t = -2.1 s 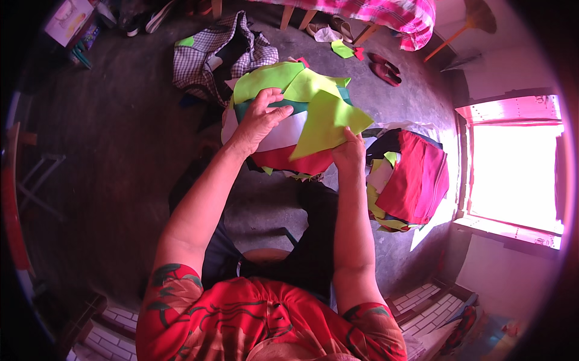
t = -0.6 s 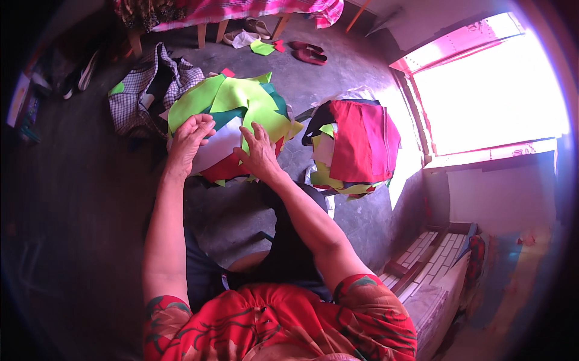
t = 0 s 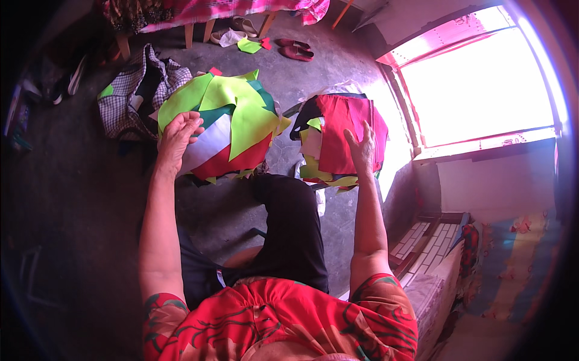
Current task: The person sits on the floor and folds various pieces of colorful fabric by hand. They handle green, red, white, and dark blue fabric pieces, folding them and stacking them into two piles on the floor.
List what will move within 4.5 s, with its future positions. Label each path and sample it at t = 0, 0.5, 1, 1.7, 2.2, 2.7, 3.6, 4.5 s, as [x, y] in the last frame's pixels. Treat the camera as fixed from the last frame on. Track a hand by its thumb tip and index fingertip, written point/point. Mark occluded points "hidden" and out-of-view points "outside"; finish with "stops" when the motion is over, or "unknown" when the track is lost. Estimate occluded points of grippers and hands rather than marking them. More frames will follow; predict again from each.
pinkish crimson fabric piece: [373, 131] [373, 131] [373, 130] [378, 129] [404, 120] [202, 140] [195, 129] [186, 156]
red fabric piece: [336, 137] [333, 132] [338, 136] [354, 135] [380, 144] [240, 152] [245, 142] [226, 142]
left hand: [198, 118]/[200, 117] [199, 120]/[201, 120] [201, 122]/[201, 121] [201, 123]/[201, 122] [208, 124]/[207, 123] [211, 130]/[218, 117] [184, 125]/[174, 113] [233, 142]/[233, 129]
right hand: [345, 131]/[365, 121] [320, 124]/[347, 118] [345, 120]/[349, 124] [362, 125]/[363, 123] [399, 138]/[399, 128] [275, 125]/[261, 115] [277, 115]/[277, 109] [241, 127]/[233, 119]

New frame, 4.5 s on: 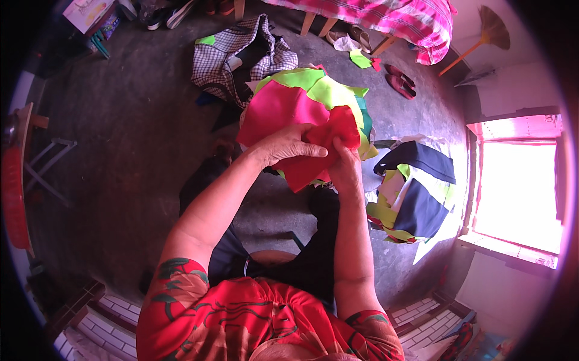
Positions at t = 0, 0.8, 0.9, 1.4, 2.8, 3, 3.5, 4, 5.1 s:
red fabric piece: [321, 149] [281, 101] [278, 100] [279, 101] [316, 112] [310, 112] [308, 108] [312, 137] [323, 82]
left hand: [328, 152]/[330, 138] [270, 84]/[270, 81] [266, 82]/[267, 81] [266, 85]/[266, 81] [305, 103]/[312, 100] [294, 97]/[303, 92] [275, 86]/[286, 82] [302, 138]/[300, 138] [282, 80]/[279, 71]
right hand: [339, 139]/[334, 128] [324, 135]/[326, 122] [318, 136]/[321, 123] [321, 130]/[321, 117] [320, 124]/[316, 109] [326, 122]/[321, 108] [340, 128]/[344, 112] [328, 134]/[322, 108] [357, 68]/[359, 63]

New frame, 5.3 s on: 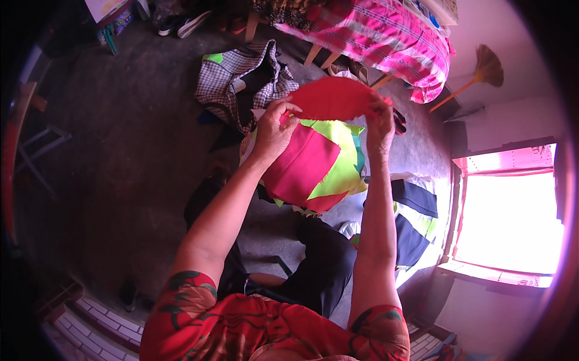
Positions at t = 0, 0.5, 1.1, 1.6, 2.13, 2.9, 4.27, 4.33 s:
red fabric piece: [333, 98] [321, 133] stops
wide navy fabric piece: [410, 241] [410, 241] [410, 241] [410, 241] [410, 241] [415, 249] [333, 186] [333, 184]
left hand: [295, 121]/[296, 113] [291, 157]/[290, 151] [286, 159]/[286, 151] [284, 157]/[284, 147] [288, 158]/[284, 148] [290, 160]/[287, 149] [287, 175]/[287, 169] [287, 173]/[289, 168]
right hand: [364, 114]/[369, 107] [345, 164]/[346, 157] [319, 161]/[331, 141] [314, 161]/[327, 141] [392, 228]/[409, 218] [415, 246]/[415, 241] [384, 180]/[374, 175] [384, 178]/[374, 173]

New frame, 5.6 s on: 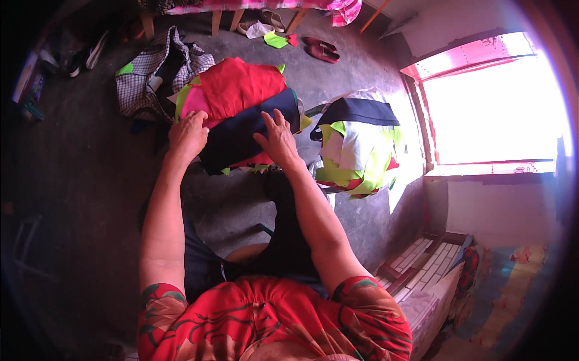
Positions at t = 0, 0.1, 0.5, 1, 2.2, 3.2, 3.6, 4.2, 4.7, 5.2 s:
long navy fabric strip: [356, 111] [356, 111] [356, 111] [362, 111] [326, 117] [280, 112] [247, 112] [226, 107] [225, 97] [207, 101]
left hand: [205, 128]/[203, 117] [206, 128]/[204, 116] [211, 128]/[206, 117] [212, 128]/[206, 117] [254, 123]/[267, 133] [199, 109]/[208, 110] [154, 112]/[157, 118] [145, 106]/[145, 115] [155, 102]/[154, 109] [149, 114]/[141, 115]
right hand: [257, 137]/[265, 111] [259, 138]/[266, 114] [329, 129]/[334, 111] [313, 128]/[320, 107] [269, 132]/[268, 122] [329, 107]/[316, 96] [321, 105]/[315, 94] [306, 80]/[304, 72] [311, 78]/[318, 81] [289, 119]/[301, 110]

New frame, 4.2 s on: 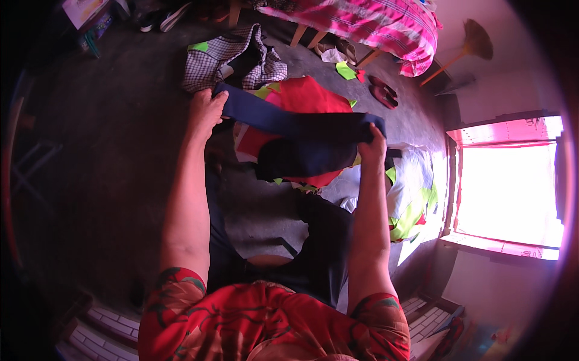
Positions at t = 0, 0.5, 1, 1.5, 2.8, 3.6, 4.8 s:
long navy fabric strip: [299, 123] [297, 112] [287, 112] [299, 114] [309, 114] stops
left hand: [226, 92]/[222, 100] [237, 92]/[232, 98] [225, 100]/[216, 98] [250, 115]/[248, 104] [265, 126]/[261, 114] unknown
right hand: [372, 123]/[372, 114] [375, 120]/[379, 125] [350, 153]/[361, 148] [338, 144]/[343, 132] [398, 208]/[412, 200] [395, 216]/[405, 209] [406, 213]/[405, 212]

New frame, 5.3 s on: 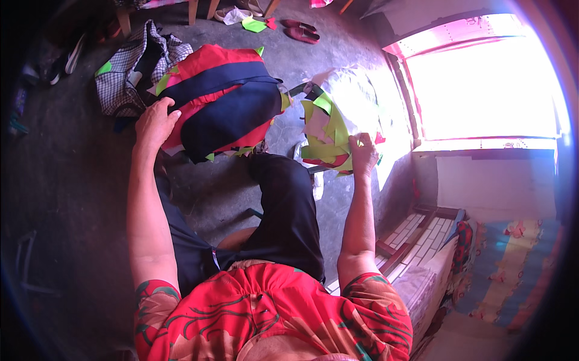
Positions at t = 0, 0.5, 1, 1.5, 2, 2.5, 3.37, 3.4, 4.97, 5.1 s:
white fabric piece: [356, 104] [359, 97] [374, 91] [248, 105] [229, 93] [216, 86] [201, 74] [205, 77] [205, 85] [205, 85]
small lime green fabric scrap: [355, 143] [370, 138] [372, 124] [250, 155] [270, 132] [274, 129] [284, 92] [285, 93] [227, 128] [219, 130]
left hand: [176, 112]/[171, 102] [176, 112]/[170, 102] [195, 113]/[191, 101] [224, 123]/[229, 113] [176, 89]/[175, 82] [146, 89]/[148, 76] [174, 108]/[174, 104] [175, 113]/[175, 111] [218, 131]/[217, 128] [217, 132]/[214, 129]
right hand: [352, 137]/[359, 136] [385, 132]/[386, 131] [408, 104]/[403, 93] [279, 90]/[271, 75] [296, 90]/[288, 84] [301, 86]/[296, 83] [286, 60]/[281, 52] [285, 66]/[280, 59] [275, 99]/[278, 96] [271, 95]/[278, 92]

